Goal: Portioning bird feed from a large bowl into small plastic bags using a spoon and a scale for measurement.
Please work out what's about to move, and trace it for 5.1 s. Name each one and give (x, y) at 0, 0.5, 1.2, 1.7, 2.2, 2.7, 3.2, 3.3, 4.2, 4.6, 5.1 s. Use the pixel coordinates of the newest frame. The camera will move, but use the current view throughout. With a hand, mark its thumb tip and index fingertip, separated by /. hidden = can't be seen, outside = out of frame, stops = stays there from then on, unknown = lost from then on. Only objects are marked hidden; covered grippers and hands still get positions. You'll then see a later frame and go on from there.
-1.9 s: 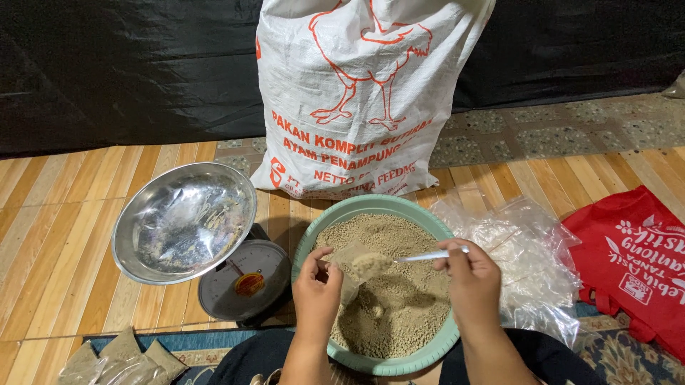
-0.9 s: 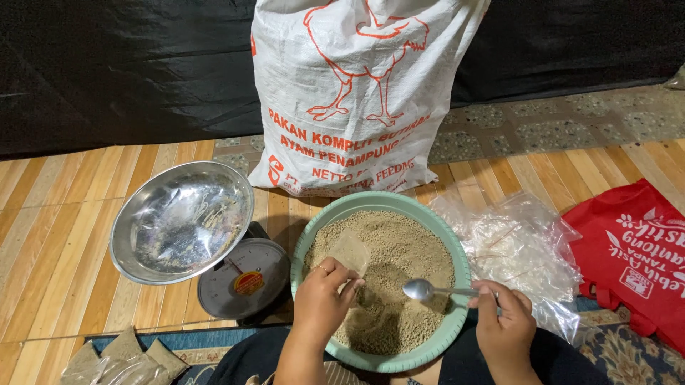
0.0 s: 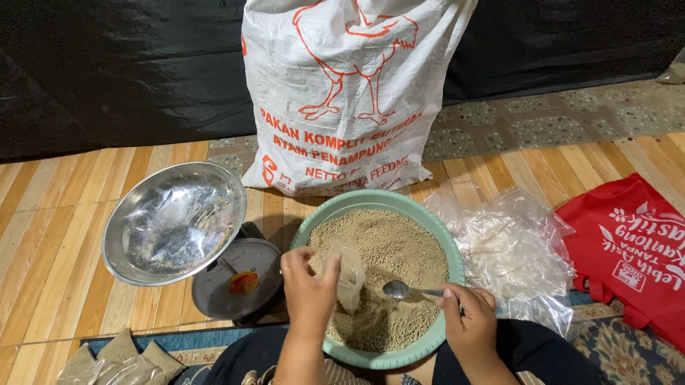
metal spoon: (420, 291) (432, 294) (433, 296) (433, 294) (438, 285) (436, 262) (390, 252) (385, 254) (366, 287) (372, 297) (416, 283)
left hand: (336, 256)/(313, 254) (320, 270)/(314, 252) (316, 274)/(302, 254) (321, 263)/(304, 253) (283, 253)/(292, 234) (288, 260)/(324, 236) (295, 261)/(333, 242) (295, 261)/(334, 242) (329, 264)/(334, 255) (327, 287)/(326, 261) (327, 285)/(325, 257)
right hand: (446, 295)/(442, 287) (463, 293)/(455, 286) (455, 286)/(444, 285) (460, 285)/(447, 282) (477, 277)/(462, 273) (484, 253)/(471, 250) (430, 239)/(415, 237) (424, 241)/(411, 239) (383, 302)/(371, 296) (386, 314)/(380, 308) (449, 306)/(443, 300)

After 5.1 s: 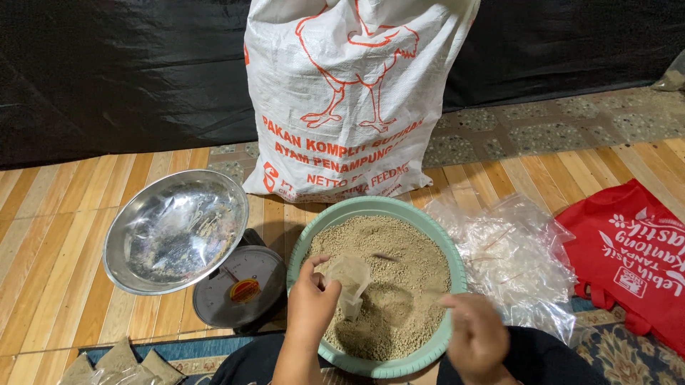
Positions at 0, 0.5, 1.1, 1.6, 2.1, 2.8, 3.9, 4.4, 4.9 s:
metal spoon: (420, 287) (444, 296) (416, 302) (418, 298) (424, 288) (371, 271) (450, 272) (437, 291) (424, 298)
right hand: (453, 309)/(446, 303) (469, 311)/(464, 299) (450, 304)/(437, 298) (455, 298)/(442, 293) (472, 291)/(457, 284) (398, 282)/(391, 279) (479, 284)/(472, 275) (472, 293)/(459, 288) (457, 299)/(443, 292)

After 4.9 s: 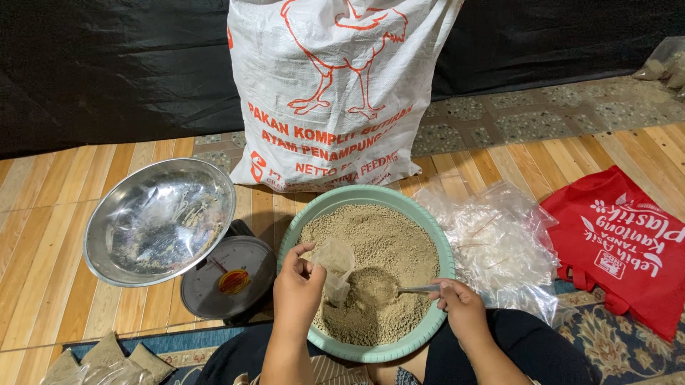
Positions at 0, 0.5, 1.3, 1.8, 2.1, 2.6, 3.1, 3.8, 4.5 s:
metal spoon: (413, 289) (411, 292) (421, 268) (361, 267) (434, 264) (444, 285) (423, 298) (413, 301) (426, 289)
right hand: (446, 289)/(432, 282) (446, 288)/(431, 282) (475, 264)/(461, 260) (383, 285)/(375, 277) (482, 279)/(474, 268) (466, 301)/(464, 289) (452, 304)/(445, 296) (453, 302)/(439, 295) (473, 290)/(458, 282)

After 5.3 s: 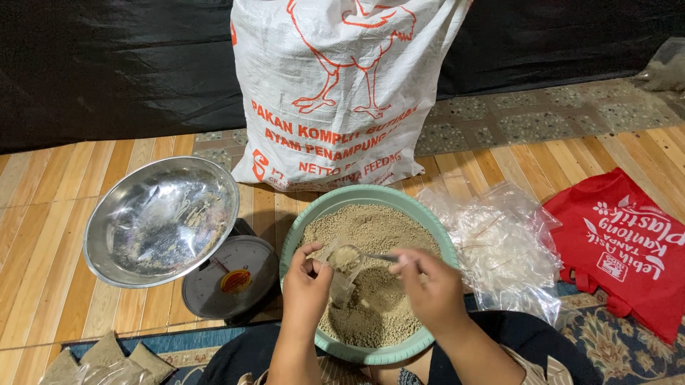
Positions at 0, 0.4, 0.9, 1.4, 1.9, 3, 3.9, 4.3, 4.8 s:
metal spoon: (370, 256) (413, 262) (430, 282) (415, 290) (405, 295) (417, 283) (363, 285) (438, 275) (424, 297)
right hand: (403, 261)/(396, 254) (456, 285)/(449, 277) (464, 290)/(455, 283) (450, 295)/(437, 289) (439, 297)/(426, 290) (469, 279)/(454, 271) (397, 301)/(378, 289) (466, 292)/(462, 278) (455, 309)/(447, 301)

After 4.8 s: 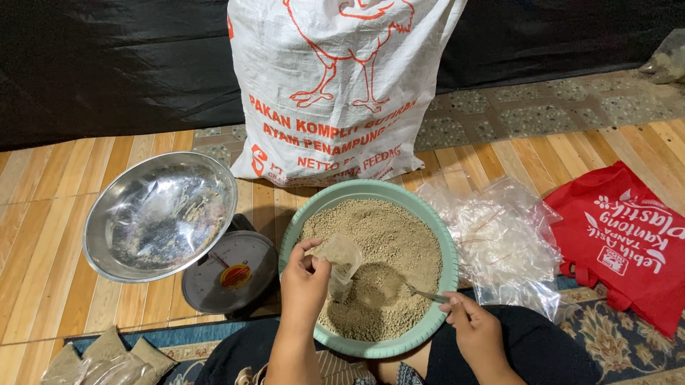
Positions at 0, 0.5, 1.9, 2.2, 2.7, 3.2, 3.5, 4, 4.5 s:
metal spoon: (422, 293) (412, 297) (411, 250) (380, 246) (427, 258) (443, 277) (434, 281) (422, 290) (418, 292)
left hand: (323, 265)/(322, 243) (324, 264)/(321, 242) (345, 283)/(335, 273) (314, 256)/(311, 257) (287, 253)/(301, 257) (293, 252)/(296, 238) (295, 249)/(297, 237) stops
right hand: (453, 304)/(445, 297) (447, 301)/(434, 294) (470, 248)/(454, 240) (417, 245)/(406, 236) (470, 276)/(463, 262) (467, 293)/(463, 277) (462, 288)/(459, 281) (452, 294)/(443, 288) (454, 291)/(442, 286)

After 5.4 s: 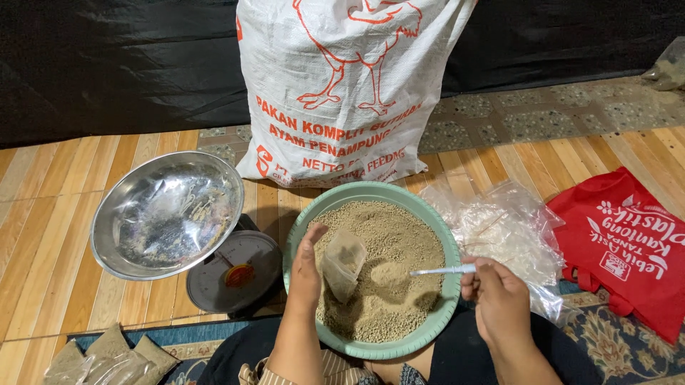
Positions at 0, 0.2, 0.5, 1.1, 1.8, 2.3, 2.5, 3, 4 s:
metal spoon: (426, 272) (415, 248) (375, 243) (437, 288) (414, 295) (405, 297) (404, 297) (400, 297) (419, 253)
left hand: (303, 244)/(321, 229) (311, 244)/(332, 227) (312, 248)/(335, 231) (322, 247)/(330, 228) (320, 245)/(327, 226) (320, 245)/(328, 228) (320, 245)/(328, 227) (321, 244)/(327, 227) (317, 247)/(333, 226)
right hand: (480, 265)/(463, 259) (468, 240)/(452, 235) (401, 244)/(393, 238) (473, 304)/(469, 290) (453, 300)/(440, 294) (438, 299)/(425, 292) (439, 300)/(425, 292) (444, 297)/(433, 289) (476, 251)/(461, 243)

